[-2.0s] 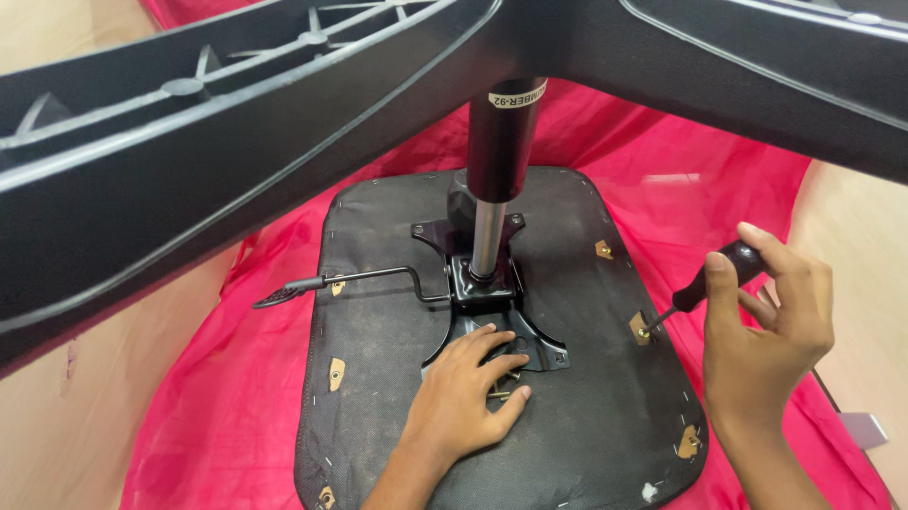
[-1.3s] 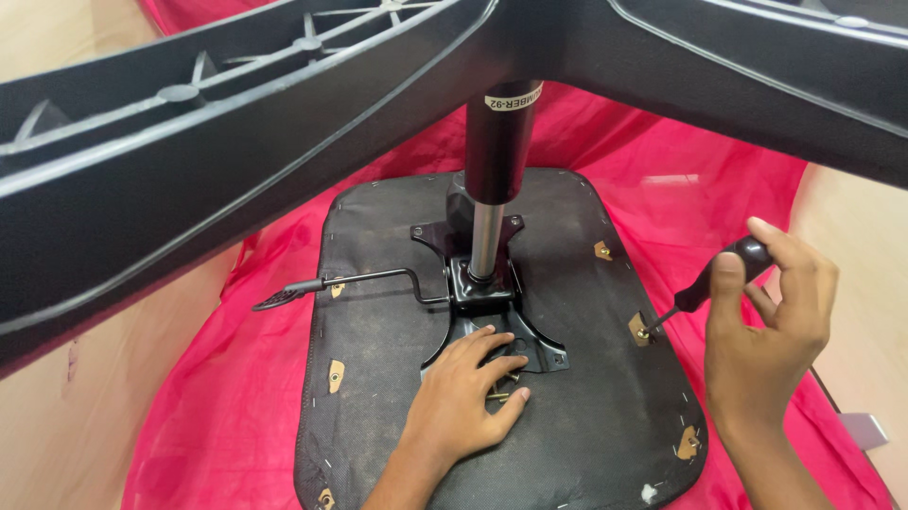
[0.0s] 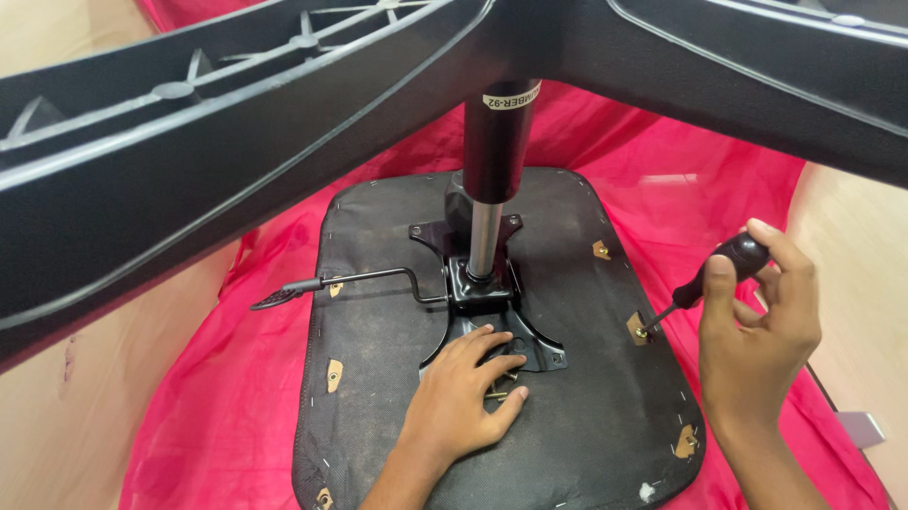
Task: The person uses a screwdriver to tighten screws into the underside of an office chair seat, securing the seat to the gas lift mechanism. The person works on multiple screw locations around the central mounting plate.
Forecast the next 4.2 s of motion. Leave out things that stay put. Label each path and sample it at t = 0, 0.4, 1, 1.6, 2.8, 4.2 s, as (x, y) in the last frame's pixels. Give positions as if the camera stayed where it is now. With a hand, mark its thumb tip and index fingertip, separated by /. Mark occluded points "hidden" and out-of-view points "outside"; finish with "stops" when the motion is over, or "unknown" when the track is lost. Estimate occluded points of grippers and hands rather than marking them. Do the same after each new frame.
right hand: (716, 261)/(751, 231) (746, 253)/(761, 208) (716, 258)/(750, 227) (740, 255)/(769, 212) (713, 250)/(747, 220) (733, 249)/(767, 222)

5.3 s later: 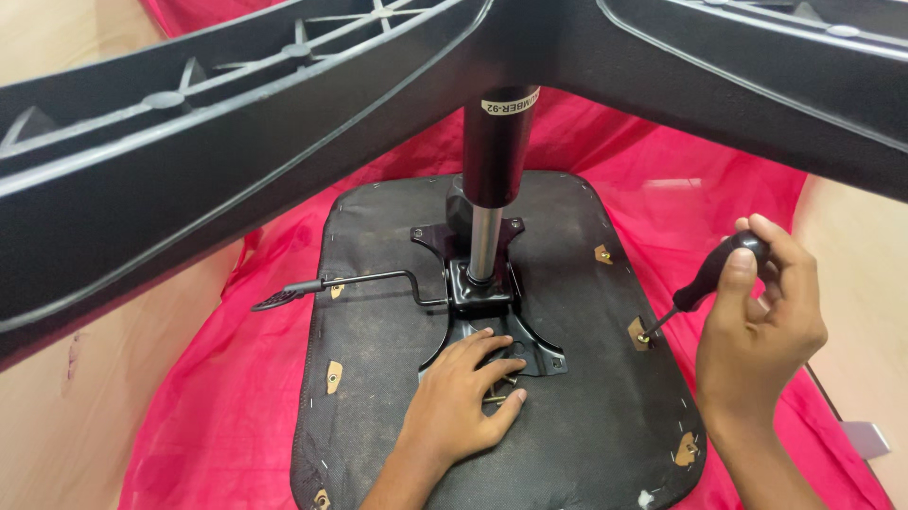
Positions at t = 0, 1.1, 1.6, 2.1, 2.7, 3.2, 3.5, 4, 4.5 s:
right hand: (739, 241)/(752, 210) (712, 242)/(739, 213) (725, 245)/(762, 203) (747, 254)/(774, 212) (703, 256)/(745, 228) (710, 252)/(746, 226) (738, 248)/(745, 219) (704, 256)/(743, 226) (712, 251)/(740, 224)

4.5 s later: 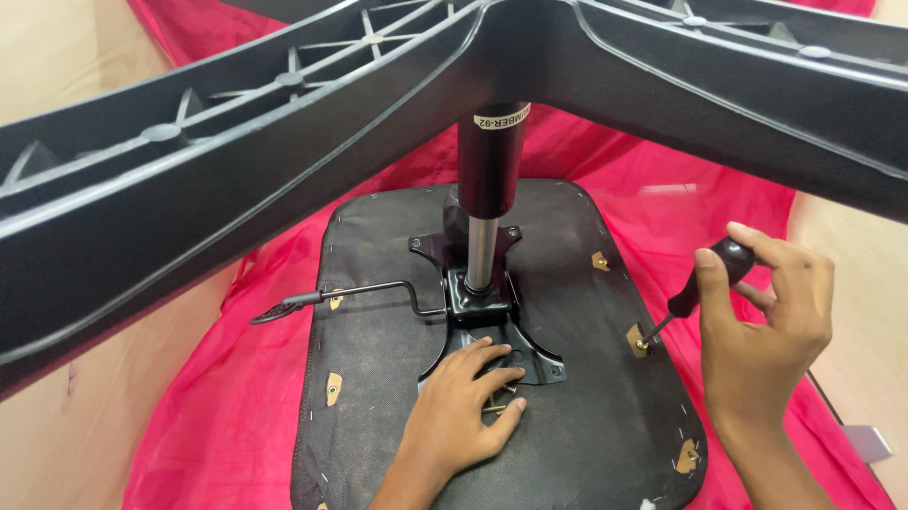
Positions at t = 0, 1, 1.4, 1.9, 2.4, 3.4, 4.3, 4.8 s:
right hand: (707, 257)/(734, 230) (723, 258)/(740, 225) (717, 253)/(733, 221) (738, 260)/(763, 218) (752, 254)/(746, 218) (719, 257)/(741, 228) (722, 265)/(751, 239) (722, 262)/(743, 240)

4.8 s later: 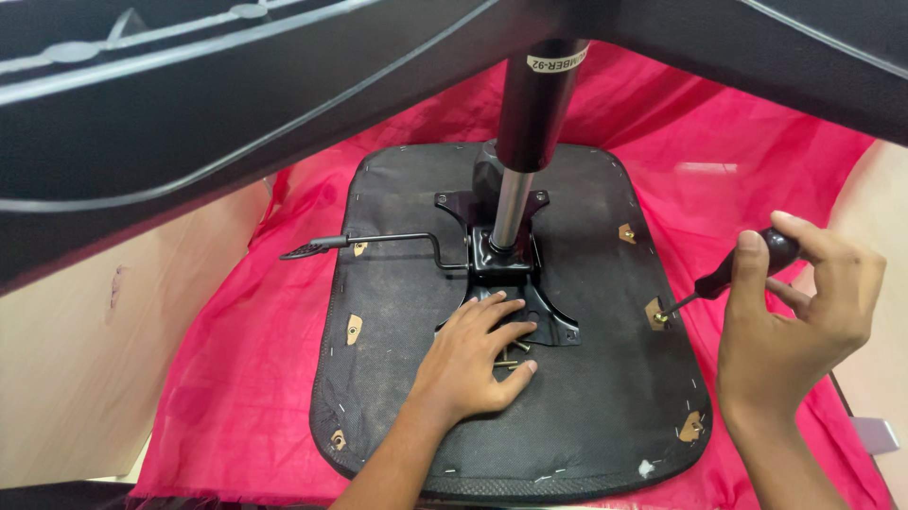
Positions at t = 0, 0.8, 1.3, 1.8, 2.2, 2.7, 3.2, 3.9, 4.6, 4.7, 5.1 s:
left hand: (531, 368)/(530, 326) (508, 325)/(480, 264) (515, 332)/(485, 268) stops
right hand: (753, 236)/(778, 215) (772, 238)/(782, 222) (750, 235)/(786, 228) (741, 244)/(766, 222) (735, 233)/(764, 211) (734, 227)/(757, 210) (775, 240)/(801, 212) (764, 246)/(787, 215) (774, 249)/(804, 207) (774, 250)/(786, 216) (778, 246)/(801, 210)

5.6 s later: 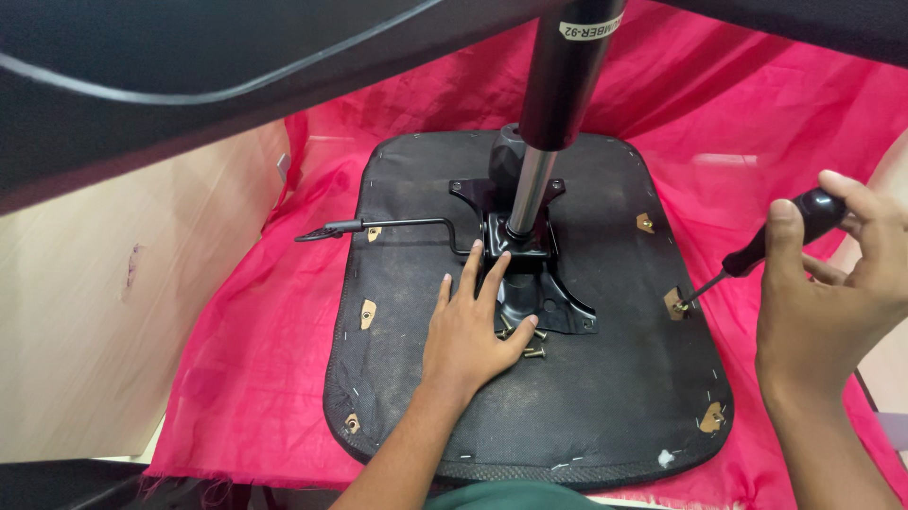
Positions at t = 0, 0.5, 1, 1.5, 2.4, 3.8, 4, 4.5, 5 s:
black-handled screwdriver: (749, 255) (747, 257) (752, 258) (756, 256) (763, 254) (755, 254) (756, 251) (758, 251) (768, 255)
right hand: (787, 210)/(817, 191) (780, 206)/(802, 196) (798, 213)/(820, 188) (810, 224)/(864, 185) (817, 220)/(847, 181) (793, 209)/(826, 196) (804, 214)/(839, 181) (813, 221)/(837, 183) (832, 229)/(864, 182)

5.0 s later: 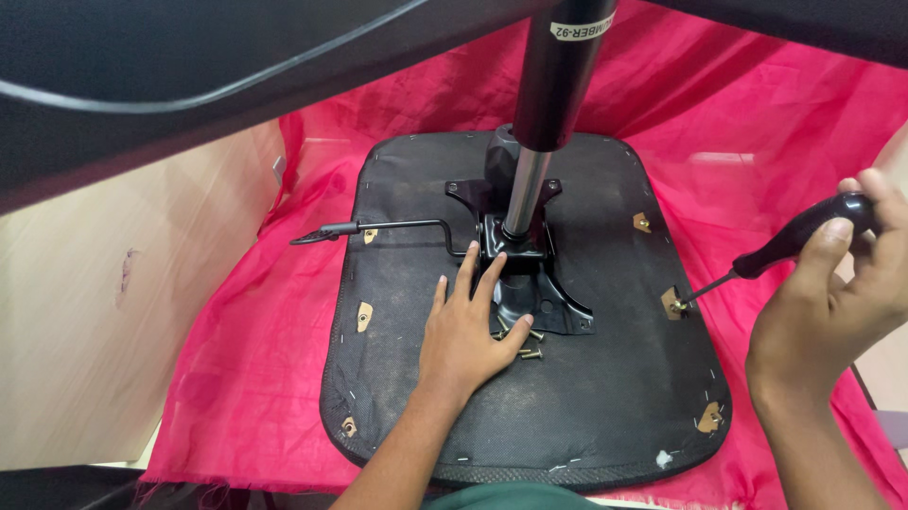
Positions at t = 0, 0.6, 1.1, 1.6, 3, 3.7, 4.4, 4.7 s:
black-handled screwdriver: (765, 255) (753, 257) (751, 255) (746, 251) (757, 256) (767, 251) stops
right hand: (829, 229)/(860, 182) (789, 214)/(832, 191) (788, 214)/(832, 189) (784, 224)/(824, 183) (792, 215)/(834, 192) (821, 218)/(856, 173) (813, 215)/(850, 188) (800, 219)/(853, 190)

